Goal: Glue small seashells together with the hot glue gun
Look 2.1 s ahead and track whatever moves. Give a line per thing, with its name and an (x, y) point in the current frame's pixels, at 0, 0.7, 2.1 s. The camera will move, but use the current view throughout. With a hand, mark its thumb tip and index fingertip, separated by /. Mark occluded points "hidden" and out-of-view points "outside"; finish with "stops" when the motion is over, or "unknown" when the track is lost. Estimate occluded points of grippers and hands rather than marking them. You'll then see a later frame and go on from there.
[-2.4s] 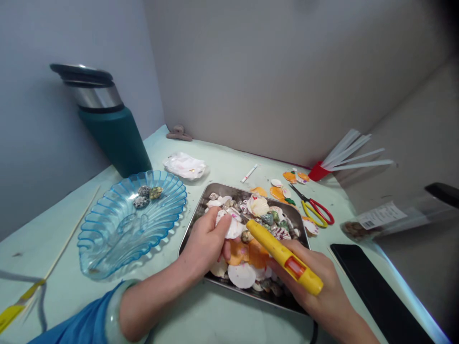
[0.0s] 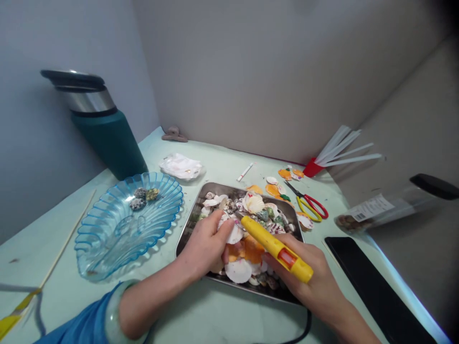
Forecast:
yellow hot glue gun: (276, 248) (276, 246) (366, 255)
white seashell with pink spots: (232, 229) (231, 228) (333, 288)
left hand: (236, 221)/(230, 233) (236, 219)/(230, 232) (345, 279)/(327, 290)
right hand: (269, 257)/(267, 250) (269, 257)/(269, 253) (348, 267)/(334, 259)

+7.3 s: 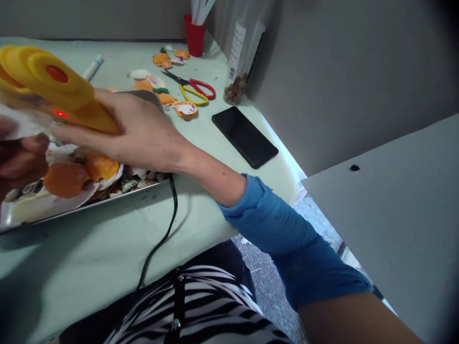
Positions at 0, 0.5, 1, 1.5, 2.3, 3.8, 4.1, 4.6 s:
yellow hot glue gun: (57, 91) (51, 96) (71, 102) (75, 90) (59, 121) (76, 144) (79, 144) (80, 144)
white seashell with pink spots: hidden hidden (2, 123) hidden outside outside outside outside
right hand: (50, 127)/(76, 126) (62, 126)/(79, 116) (66, 140)/(75, 122) (55, 126)/(73, 128) (50, 144)/(70, 144) (84, 159)/(63, 151) (87, 160)/(63, 152) (88, 160)/(59, 153)

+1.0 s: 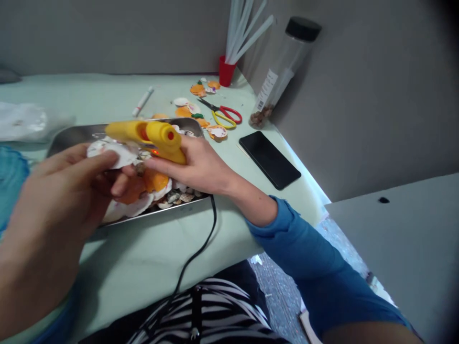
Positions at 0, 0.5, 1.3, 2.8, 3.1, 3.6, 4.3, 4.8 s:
yellow hot glue gun: (153, 137) (162, 131) (144, 150) (150, 167) (152, 167) (154, 167) (154, 169) (148, 169)
white seashell with pink spots: (113, 153) outside (82, 159) (86, 169) (83, 167) (88, 165) (80, 163) (78, 166)
left hand: (125, 160)/(120, 169) outside (81, 154)/(85, 161) (87, 154)/(89, 173) (82, 154)/(87, 173) (80, 154)/(100, 166) (73, 154)/(91, 173) (72, 151)/(88, 172)
right hand: (147, 165)/(150, 149) (147, 156)/(151, 155) (137, 168)/(147, 167) (153, 177)/(141, 172) (154, 178)/(141, 172) (155, 178)/(140, 173) (155, 180)/(139, 169) (152, 179)/(136, 168)

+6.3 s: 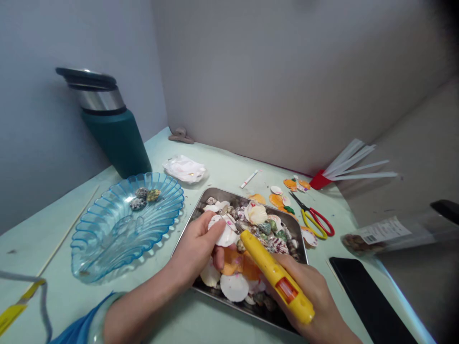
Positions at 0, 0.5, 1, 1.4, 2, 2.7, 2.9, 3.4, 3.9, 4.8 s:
left hand: (230, 220)/(226, 231) (229, 223)/(224, 235) (231, 225)/(224, 239) (232, 226)/(224, 241) (233, 229)/(226, 244) (235, 229)/(228, 243) (234, 226)/(230, 241) (231, 221)/(225, 230) (229, 220)/(225, 230) (232, 223)/(228, 236)

